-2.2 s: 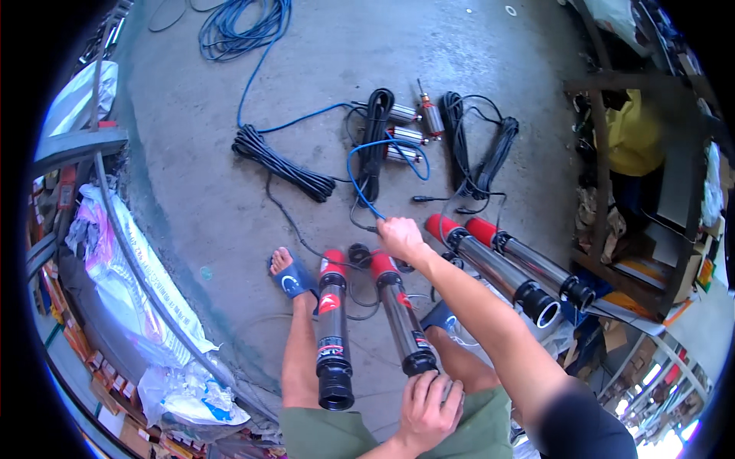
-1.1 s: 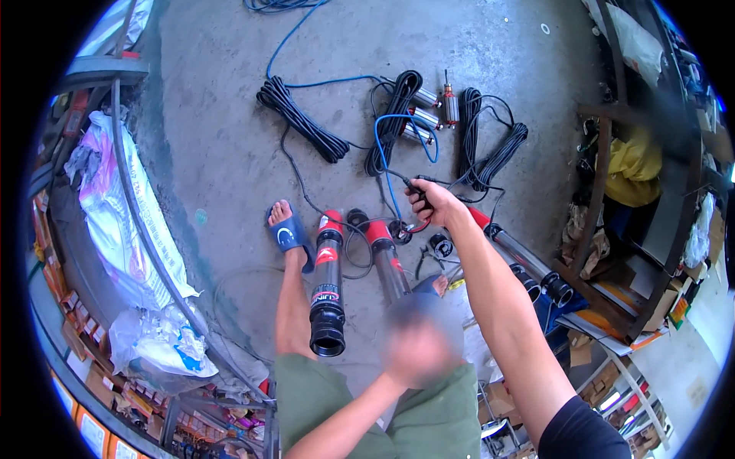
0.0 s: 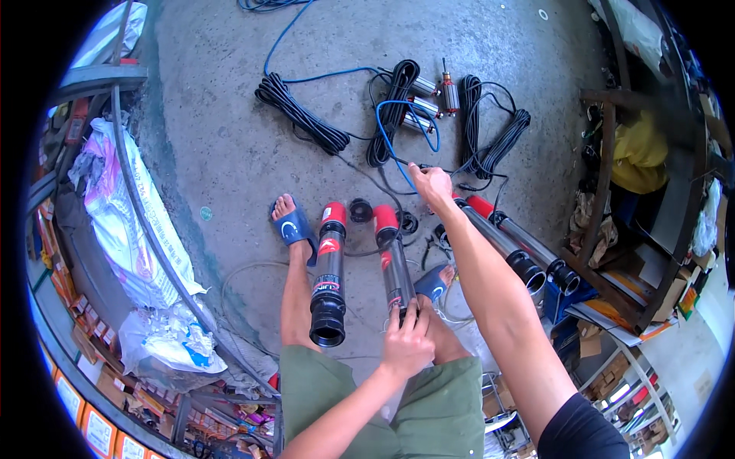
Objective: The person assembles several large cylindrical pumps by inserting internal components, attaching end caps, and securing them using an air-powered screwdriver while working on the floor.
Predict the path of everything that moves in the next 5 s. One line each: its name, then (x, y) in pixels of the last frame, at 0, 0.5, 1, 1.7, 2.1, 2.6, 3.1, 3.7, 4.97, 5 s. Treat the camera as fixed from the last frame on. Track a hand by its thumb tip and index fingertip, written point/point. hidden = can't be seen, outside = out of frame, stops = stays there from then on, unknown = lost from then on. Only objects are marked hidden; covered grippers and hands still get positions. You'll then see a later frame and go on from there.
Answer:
blue power cord with black socket: (420, 186) (417, 189) (418, 181) (407, 174) (421, 171) (435, 123) (567, 57) (574, 111) (499, 170) (502, 173)
large steel pump with red end: (501, 244) (501, 244) (501, 244) (501, 244) (501, 244) (501, 244) (501, 244) (501, 244) (489, 228) (490, 228)
left hand: (429, 332)/(426, 319) (436, 319)/(434, 308) (441, 312)/(438, 302) (439, 311)/(437, 308) (449, 314)/(442, 314) (449, 315)/(441, 304) (465, 166)/(449, 164) (422, 214)/(435, 237) (520, 262)/(508, 257) (522, 264)/(509, 261)
right hand: (411, 164)/(421, 174) (404, 168)/(414, 179) (408, 167)/(418, 178) (402, 166)/(408, 176) (413, 165)/(419, 177) (425, 76)/(424, 90) (571, 34)/(567, 37) (580, 96)/(580, 98) (485, 183)/(492, 183) (488, 184)/(497, 185)

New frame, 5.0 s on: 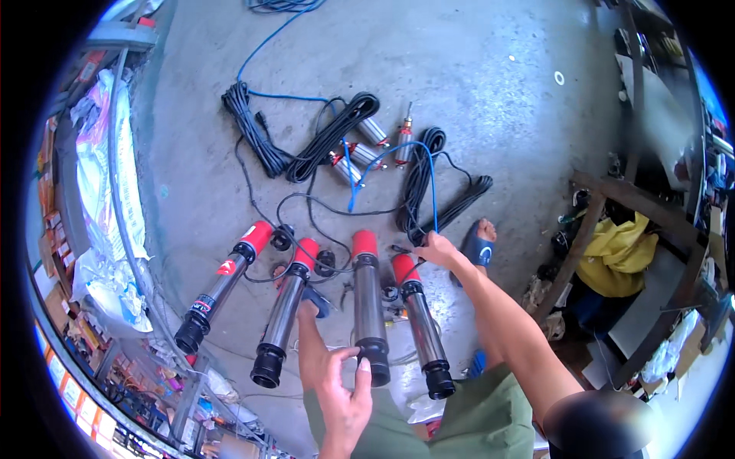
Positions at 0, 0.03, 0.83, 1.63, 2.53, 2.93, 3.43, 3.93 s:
blue power cord with black socket: (434, 239) (437, 243) (442, 261) (448, 254) (452, 256) (453, 254) (451, 253) (451, 246)
left hand: (362, 360)/(354, 349) (364, 363)/(355, 353) (389, 365)/(372, 351) (389, 356)/(380, 348) (389, 354)/(386, 347) stops
right hand: (412, 249)/(424, 249) (415, 250)/(427, 253) (431, 247)/(435, 258) (438, 255)/(449, 261) (447, 242)/(445, 254) (447, 242)/(446, 251) (443, 239)/(447, 252) (446, 232)/(442, 248)

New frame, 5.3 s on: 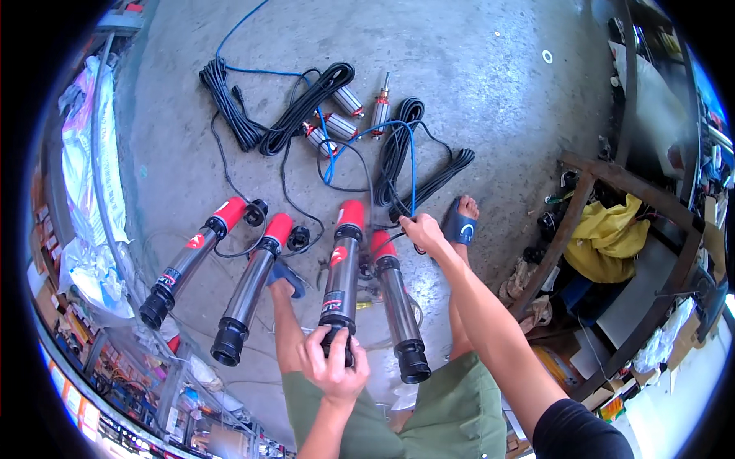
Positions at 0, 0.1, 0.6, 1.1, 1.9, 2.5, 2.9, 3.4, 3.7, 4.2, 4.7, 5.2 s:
blue power cord with black socket: (415, 227) (422, 233) (424, 244) (423, 264) (364, 288) (352, 251) (369, 252) (385, 256) (381, 255) (377, 261) (364, 255) (372, 259)
steel pump with red end: (399, 308) (399, 308) (399, 308) (399, 308) (399, 308) (399, 308) (399, 308) (402, 319) (394, 318) (392, 319) (391, 320) (385, 283)
left hand: (351, 341)/(343, 332) (349, 336)/(337, 326) (351, 330)/(327, 321) (443, 258)/(414, 240) (419, 274)/(417, 261) (401, 212)/(402, 244) (411, 230)/(412, 245) (421, 247)/(420, 257) (417, 246)/(418, 252) (417, 253)/(416, 256) (408, 241)/(406, 252) (410, 236)/(402, 252)
right hand: (401, 217)/(409, 229) (414, 217)/(417, 231) (421, 228)/(413, 220) (451, 239)/(418, 241) (412, 238)/(406, 243) (415, 222)/(408, 214) (412, 228)/(407, 221) (394, 397)/(396, 379) (385, 385)/(387, 372) stops

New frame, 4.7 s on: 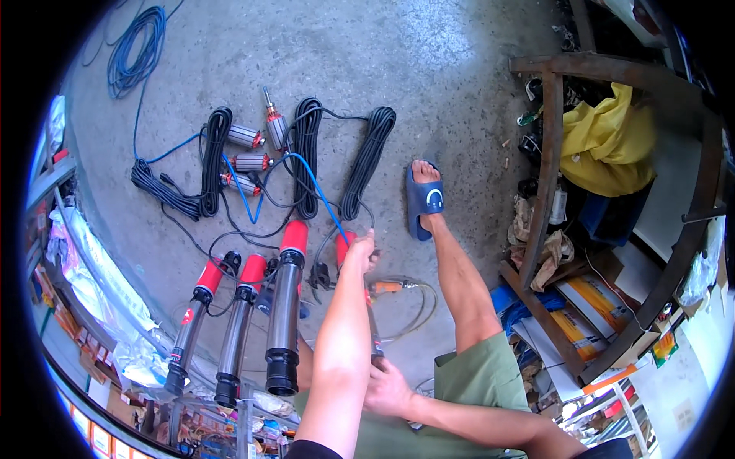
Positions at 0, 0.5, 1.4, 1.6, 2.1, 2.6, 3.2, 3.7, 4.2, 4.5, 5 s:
blue power cord with black socket: (358, 249) (369, 249) (400, 233) (409, 228) (575, 234) outside outside stops
steel pump with red end: (371, 324) (353, 289) (362, 301) (363, 299) (358, 321) (358, 313) stops
left hand: (374, 232)/(376, 243) (375, 225)/(376, 242) (395, 226)/(395, 234) (398, 218)/(404, 237) unknown
right hand: (361, 396)/(361, 388) (366, 394)/(363, 385) (371, 392)/(371, 373) (375, 392)/(372, 373) (358, 394)/(358, 380) unknown

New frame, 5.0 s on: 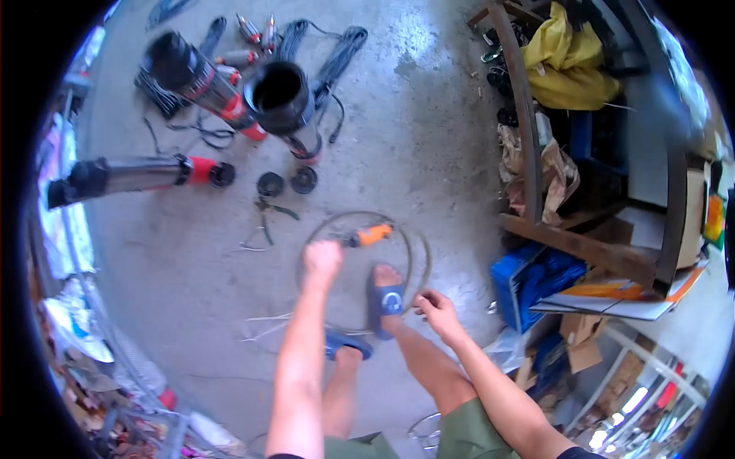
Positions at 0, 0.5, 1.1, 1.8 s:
orange air screwdriver: (370, 236) (451, 398) (552, 359) (569, 386)
left hand: (344, 253)/(332, 257) (409, 437)/(390, 438) outside (700, 253)/(698, 250)
right hand: (416, 298)/(414, 297) (437, 392)/(426, 389) (576, 352)/(569, 363) (592, 369)/(589, 374)

